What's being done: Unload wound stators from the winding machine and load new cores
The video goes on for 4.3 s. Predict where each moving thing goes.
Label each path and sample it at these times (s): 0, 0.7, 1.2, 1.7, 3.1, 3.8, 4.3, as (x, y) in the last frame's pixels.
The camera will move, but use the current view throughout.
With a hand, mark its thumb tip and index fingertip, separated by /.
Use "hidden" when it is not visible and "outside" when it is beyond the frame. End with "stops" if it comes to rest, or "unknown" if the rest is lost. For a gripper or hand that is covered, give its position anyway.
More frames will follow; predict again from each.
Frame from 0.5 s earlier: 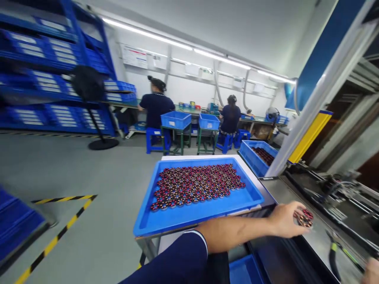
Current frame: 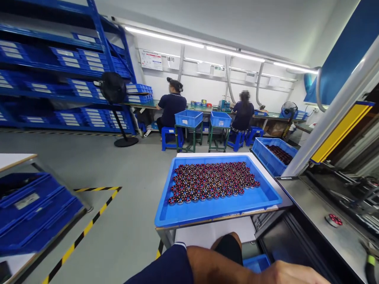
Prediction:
copper-wound stator: (336, 255) outside outside outside outside outside outside

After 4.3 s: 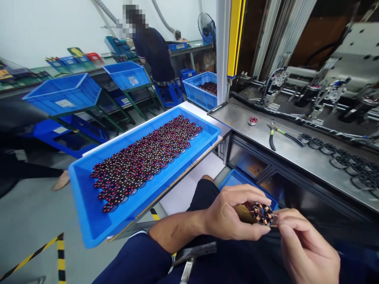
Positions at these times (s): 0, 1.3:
copper-wound stator: (263, 214) (271, 226)
left hand: (274, 238)/(274, 207) (281, 280)/(286, 229)
right hand: (281, 227)/(280, 231) (278, 244)/(275, 246)

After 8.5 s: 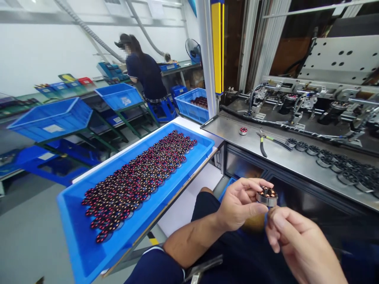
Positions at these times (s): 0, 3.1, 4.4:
copper-wound stator: (267, 197) (223, 188) (255, 199)
green and black cutting pliers: (268, 142) (268, 142) (276, 245)
left hand: (270, 215)/(258, 193) (228, 200)/(230, 183) (262, 213)/(259, 192)
right hand: (274, 213)/(274, 237) (261, 150)/(270, 140) (268, 263)/(271, 232)

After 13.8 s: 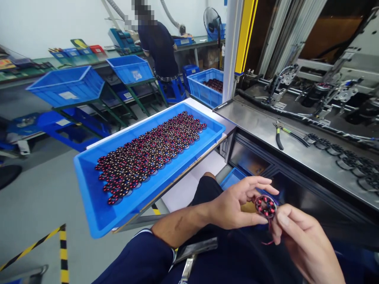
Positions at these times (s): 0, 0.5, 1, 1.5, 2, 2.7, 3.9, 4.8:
red-wound stator: (265, 207) (268, 197) (267, 207) (266, 209) (267, 211) (265, 208) (271, 211) (288, 220)
left hand: (269, 228)/(273, 184) (273, 214)/(271, 189) (272, 221)/(278, 196) (274, 224)/(277, 201) (276, 226)/(279, 204) (276, 229)/(276, 201) (279, 231)/(283, 204) (302, 267)/(300, 213)
right hand: (283, 215)/(279, 235) (272, 223)/(270, 243) (274, 216)/(278, 221) (277, 219)/(281, 219) (277, 217)/(287, 210) (279, 220)/(281, 223) (280, 231)/(286, 227) (302, 232)/(310, 237)

